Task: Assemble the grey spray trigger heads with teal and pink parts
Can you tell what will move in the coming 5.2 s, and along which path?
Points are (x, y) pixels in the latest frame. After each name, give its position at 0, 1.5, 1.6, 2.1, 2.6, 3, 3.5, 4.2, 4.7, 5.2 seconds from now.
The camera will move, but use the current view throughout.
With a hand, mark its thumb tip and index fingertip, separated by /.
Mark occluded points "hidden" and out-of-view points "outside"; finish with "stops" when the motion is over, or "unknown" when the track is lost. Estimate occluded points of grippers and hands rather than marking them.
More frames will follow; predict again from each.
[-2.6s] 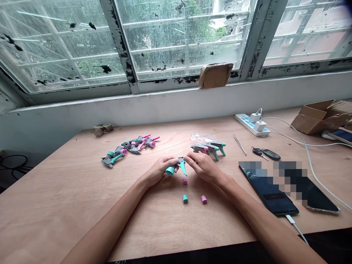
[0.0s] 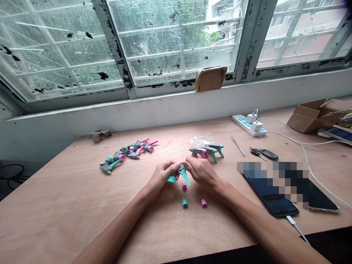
grey spray head with teal trigger: (179, 172) (181, 171) (181, 171) (179, 175) (180, 169) (179, 176) (179, 171) (181, 165) (187, 157) (190, 154)
teal nozzle cap: hidden hidden hidden hidden hidden hidden hidden (185, 161) (190, 158) (194, 156)
left hand: (181, 163)/(181, 172) (184, 168)/(182, 170) (185, 169)/(183, 169) (182, 167)/(179, 179) (183, 171)/(182, 169) (183, 165)/(180, 177) (183, 169)/(181, 170) (179, 166)/(182, 162) (173, 166)/(170, 153) (156, 156)/(155, 151)
right hand: (184, 161)/(188, 171) (186, 155)/(192, 172) (187, 155)/(193, 172) (186, 161)/(190, 171) (187, 153)/(192, 171) (184, 161)/(190, 171) (186, 155)/(194, 171) (180, 163)/(178, 163) (190, 155)/(186, 160) (181, 168)/(177, 173)

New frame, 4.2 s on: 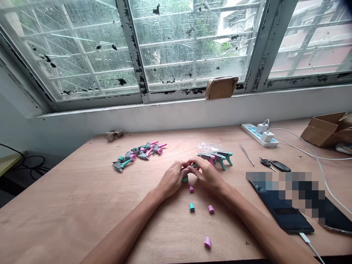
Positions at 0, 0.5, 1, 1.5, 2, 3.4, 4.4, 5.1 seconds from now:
grey spray head with teal trigger: (190, 169) (196, 161) (200, 159) stops
grey spray head with pink trigger: (158, 149) (158, 149) (161, 152) (170, 162) (176, 166) (184, 172) stops
pink nozzle cap: (191, 189) (191, 189) (191, 189) (191, 189) (192, 173) (189, 170) stops
teal nozzle cap: (195, 165) (199, 163) (204, 161) (208, 159) stops
left hand: (188, 169)/(190, 166) (181, 169)/(179, 156) (165, 158)/(164, 154) (172, 161)/(169, 157) (176, 161)/(175, 160) (183, 165)/(180, 174) stops
right hand: (189, 167)/(187, 166) (199, 160)/(195, 164) (189, 171)/(186, 176) (189, 194)/(191, 185) (193, 175)/(190, 175) (188, 172)/(188, 171) (188, 172)/(186, 170) (190, 173)/(187, 168)

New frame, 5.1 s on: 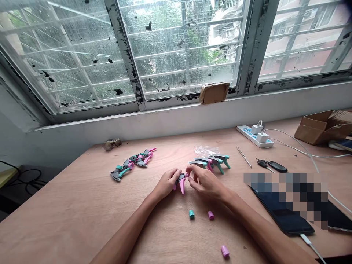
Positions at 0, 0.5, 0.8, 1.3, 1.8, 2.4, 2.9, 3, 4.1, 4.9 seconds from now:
right hand: (189, 179)/(185, 174) (187, 177)/(192, 182) (187, 179)/(185, 175) (187, 177)/(190, 181) (189, 177)/(185, 176) (188, 177)/(191, 184) (186, 177)/(185, 178) (186, 177)/(184, 176) (186, 178)/(191, 184) (186, 179)/(190, 184)

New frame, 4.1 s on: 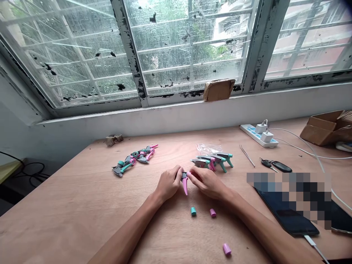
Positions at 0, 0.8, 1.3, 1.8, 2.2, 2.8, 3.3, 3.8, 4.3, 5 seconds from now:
grey spray head with pink trigger: (184, 177) (184, 178) (184, 178) (185, 179) (185, 178) (185, 176) (187, 177) (187, 179) (188, 175) (185, 166)
pink nozzle cap: (189, 175) (189, 175) hidden hidden hidden hidden hidden hidden hidden (193, 165)
left hand: (182, 170)/(181, 178) (182, 170)/(182, 178) (183, 170)/(183, 179) (184, 172)/(183, 181) (183, 171)/(182, 180) (181, 168)/(183, 176) (185, 170)/(185, 181) (186, 170)/(186, 181) (185, 168)/(186, 173) (184, 169)/(187, 164)
right hand: (188, 175)/(193, 181) (188, 176)/(191, 181) (189, 174)/(193, 181) (189, 175)/(196, 186) (188, 175)/(193, 183) (188, 169)/(192, 180) (189, 167)/(191, 179) (188, 170)/(193, 179) (191, 161)/(195, 178) (190, 168)/(186, 164)

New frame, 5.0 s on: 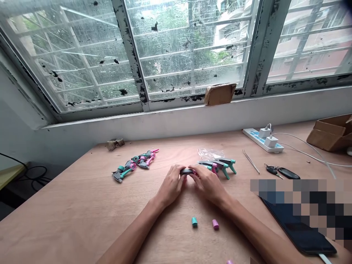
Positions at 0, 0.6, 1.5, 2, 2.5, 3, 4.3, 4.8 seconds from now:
grey spray head with pink trigger: (144, 164) (144, 165) (147, 199) (156, 209) (173, 217) (196, 225) (209, 251) (210, 251)
pink nozzle cap: (216, 224) (216, 224) (214, 222) (215, 214) (210, 218) (216, 215) (225, 237) (224, 238)
left hand: (185, 175)/(189, 170) (160, 167)/(155, 158) (146, 213)/(164, 193) (165, 207)/(164, 198) (181, 209)/(178, 209) (198, 221)/(203, 226) (209, 240)/(212, 244) (210, 242)/(213, 247)
right hand: (192, 174)/(187, 169) (192, 175)/(188, 164) (213, 225)/(212, 228) (218, 221)/(211, 218) (210, 223)/(206, 219) (218, 219)/(212, 212) (229, 242)/(219, 239) (225, 247)/(217, 236)

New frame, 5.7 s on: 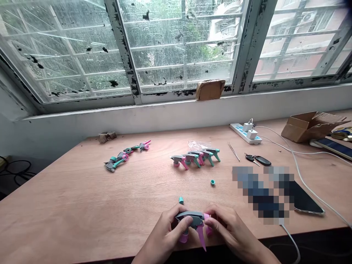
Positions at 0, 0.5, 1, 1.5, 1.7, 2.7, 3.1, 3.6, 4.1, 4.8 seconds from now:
grey spray head with pink trigger: (191, 220) (190, 217) (190, 216) (192, 218) (190, 216) (191, 219) (193, 220) (186, 210) (191, 219) (192, 221)
pink nozzle cap: (207, 218) (205, 215) (205, 213) (207, 216) (205, 214) (206, 216) (207, 216) (199, 204) (206, 216) (208, 219)
pink nozzle cap: (209, 231) (209, 231) (209, 231) (209, 231) (209, 231) (209, 231) (209, 231) (210, 238) (192, 194) (192, 194)
left hand: (193, 217)/(195, 223) (192, 215)/(195, 220) (192, 215)/(195, 219) (194, 218)/(196, 223) (192, 215)/(195, 219) (193, 218)/(197, 221) (197, 225)/(197, 226) (187, 209)/(192, 211) (194, 219)/(198, 224) (196, 222)/(198, 226)
right hand: (205, 218)/(204, 227) (205, 220)/(202, 219) (204, 219)/(201, 215) (204, 216)/(203, 222) (204, 221)/(201, 216) (208, 219)/(202, 217) (208, 218)/(206, 223) (211, 257)/(208, 234) (208, 223)/(201, 211) (207, 225)/(205, 225)

